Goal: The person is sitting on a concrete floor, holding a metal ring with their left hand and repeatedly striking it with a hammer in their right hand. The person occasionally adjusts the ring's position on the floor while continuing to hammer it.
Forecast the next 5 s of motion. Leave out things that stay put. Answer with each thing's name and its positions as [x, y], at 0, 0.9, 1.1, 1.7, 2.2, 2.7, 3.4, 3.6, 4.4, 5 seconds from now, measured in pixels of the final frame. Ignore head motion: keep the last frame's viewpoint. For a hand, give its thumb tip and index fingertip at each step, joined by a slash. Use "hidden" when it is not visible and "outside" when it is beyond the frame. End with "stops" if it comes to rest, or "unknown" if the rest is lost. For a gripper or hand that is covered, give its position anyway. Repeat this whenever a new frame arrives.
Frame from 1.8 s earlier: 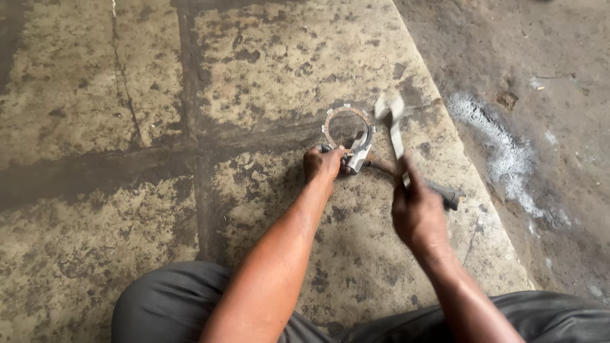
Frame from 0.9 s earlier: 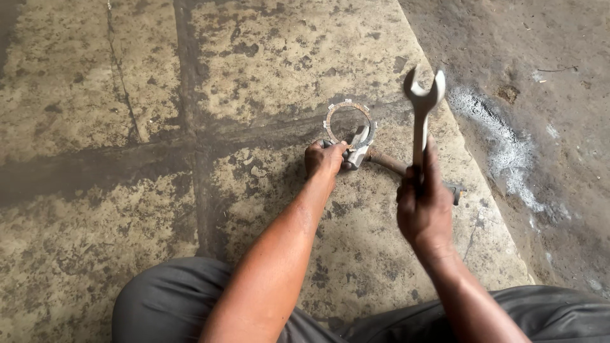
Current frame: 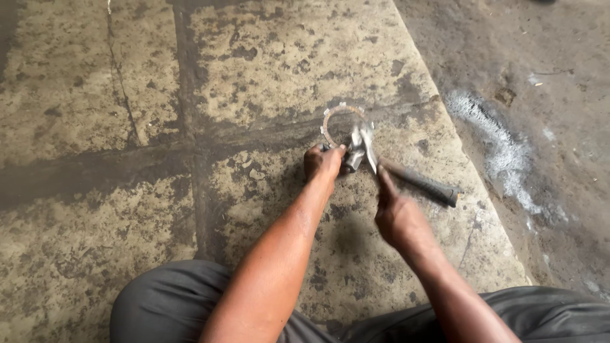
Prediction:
large open-end steel wrench: [373, 165] [375, 168] [404, 144] [380, 169] [404, 142] [395, 149] [397, 146] [385, 162] stops
right hand: [382, 193]/[385, 168] [383, 197]/[385, 167] [401, 173]/[413, 136] [388, 194]/[390, 169] [401, 178]/[409, 149] [382, 178]/[368, 159] [395, 178]/[401, 145] [391, 192]/[395, 164] [393, 189]/[395, 169] [386, 183]/[377, 179]

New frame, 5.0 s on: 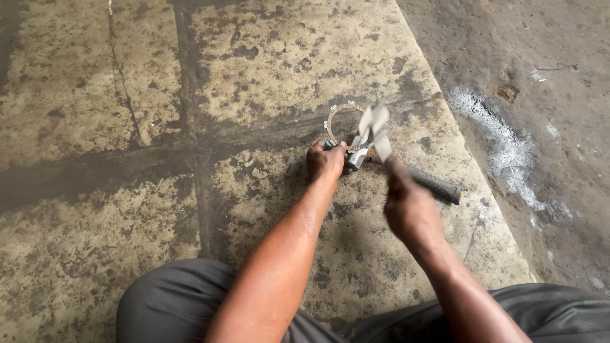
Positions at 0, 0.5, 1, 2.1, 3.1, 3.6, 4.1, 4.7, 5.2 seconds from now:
toothed metal clutch ring: [350, 127] [348, 124] [350, 124] [356, 141] [344, 125] stops
large open-end steel wrench: [386, 154] [384, 158] [404, 139] [394, 180] [392, 163] [386, 157] [403, 145] [383, 159] [395, 149]
left hand: [344, 143]/[341, 148] [340, 142]/[338, 143] [344, 142]/[341, 146] [346, 151]/[333, 145] [338, 146]/[321, 137] [340, 146]/[333, 142] stops
right hand: [387, 180]/[378, 176] [393, 183]/[389, 162] [402, 169]/[414, 132] [383, 205]/[390, 202] [396, 182]/[394, 173] [392, 182]/[388, 172] [401, 170]/[411, 136] [389, 186]/[393, 163] [396, 175]/[399, 156]

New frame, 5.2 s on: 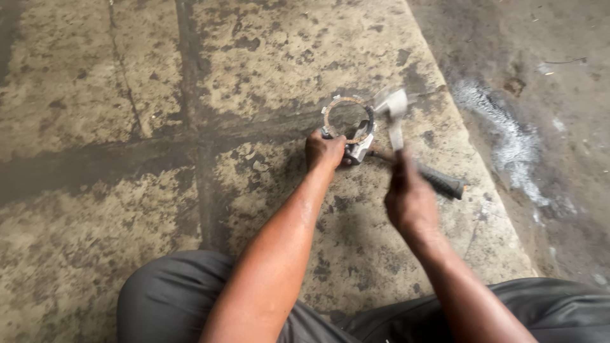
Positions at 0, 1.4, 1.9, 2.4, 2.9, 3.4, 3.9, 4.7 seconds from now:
large open-end steel wrench: [397, 143] [378, 158] [410, 140] [387, 154] [411, 137] [383, 158] [397, 145] [400, 144]
right hand: [398, 169]/[401, 150] [394, 184]/[391, 155] [404, 163]/[419, 129] [397, 177]/[401, 150] [406, 161]/[420, 127] [394, 182]/[398, 158] [402, 171]/[404, 150] [403, 168]/[409, 143]

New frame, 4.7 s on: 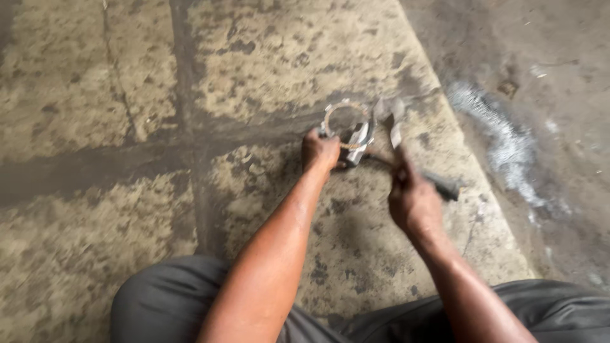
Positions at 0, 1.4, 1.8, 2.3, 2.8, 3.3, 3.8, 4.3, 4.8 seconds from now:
large open-end steel wrench: [396, 146] [395, 149] [404, 140] [385, 151] [389, 154] [409, 141] [372, 163] [406, 138] [379, 164]
left hand: [336, 138]/[330, 135] [343, 146]/[328, 139] stops
right hand: [399, 169]/[405, 144] [397, 179]/[393, 166] [401, 171]/[404, 151] [389, 180]/[394, 152] [390, 184]/[393, 156] [398, 175]/[421, 138] [381, 193]/[380, 156] [400, 171]/[412, 137] [385, 190]/[388, 158]

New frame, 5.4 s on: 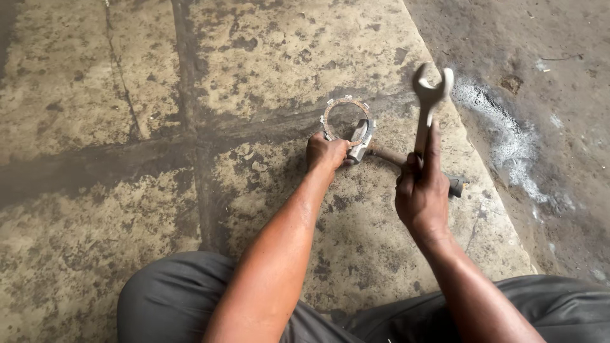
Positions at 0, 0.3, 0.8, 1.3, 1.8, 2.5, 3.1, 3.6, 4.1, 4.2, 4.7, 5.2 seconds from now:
large open-end steel wrench: [423, 133] [403, 139] [378, 162] [404, 142] [415, 146] [381, 165] [383, 157] [385, 160] [415, 135] [422, 132] [380, 162] [386, 151]
left hand: [342, 150]/[321, 137] [346, 146]/[337, 145] [345, 147]/[335, 147] [348, 143]/[342, 143] [336, 147]/[314, 129] [343, 138]/[320, 127] [345, 141]/[330, 135] [347, 141]/[338, 143] [347, 142]/[332, 143] [346, 140]/[341, 144] [347, 139]/[337, 140] [346, 140]/[334, 139]
right hand: [415, 163]/[436, 129] [398, 172]/[411, 139] [384, 181]/[385, 152] [400, 171]/[409, 145] [408, 172]/[422, 136] [390, 190]/[391, 169] [391, 178]/[395, 155] [385, 187]/[386, 173] [405, 167]/[413, 143] [408, 160]/[416, 133] [390, 170]/[387, 163] [392, 179]/[395, 152]

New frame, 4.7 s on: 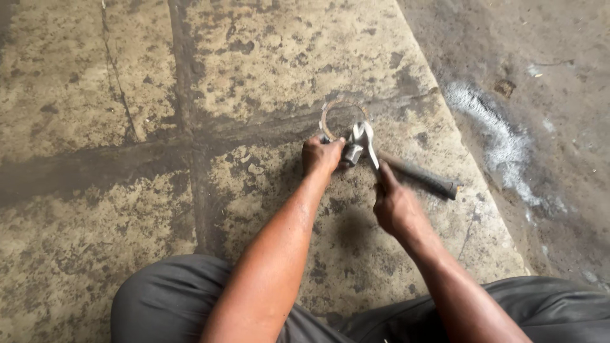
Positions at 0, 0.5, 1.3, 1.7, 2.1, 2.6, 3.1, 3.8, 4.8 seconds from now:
large open-end steel wrench: [375, 163] [380, 153] [402, 135] [406, 136] [401, 140] [376, 164] [383, 161] [378, 159] [375, 161]
right hand: [384, 172]/[381, 164] [386, 180]/[390, 154] [394, 163]/[403, 139] [398, 167]/[408, 132] [397, 166]/[403, 134] [387, 181]/[385, 154] [420, 175]/[406, 161] [388, 193]/[388, 166] [385, 191]/[387, 163]

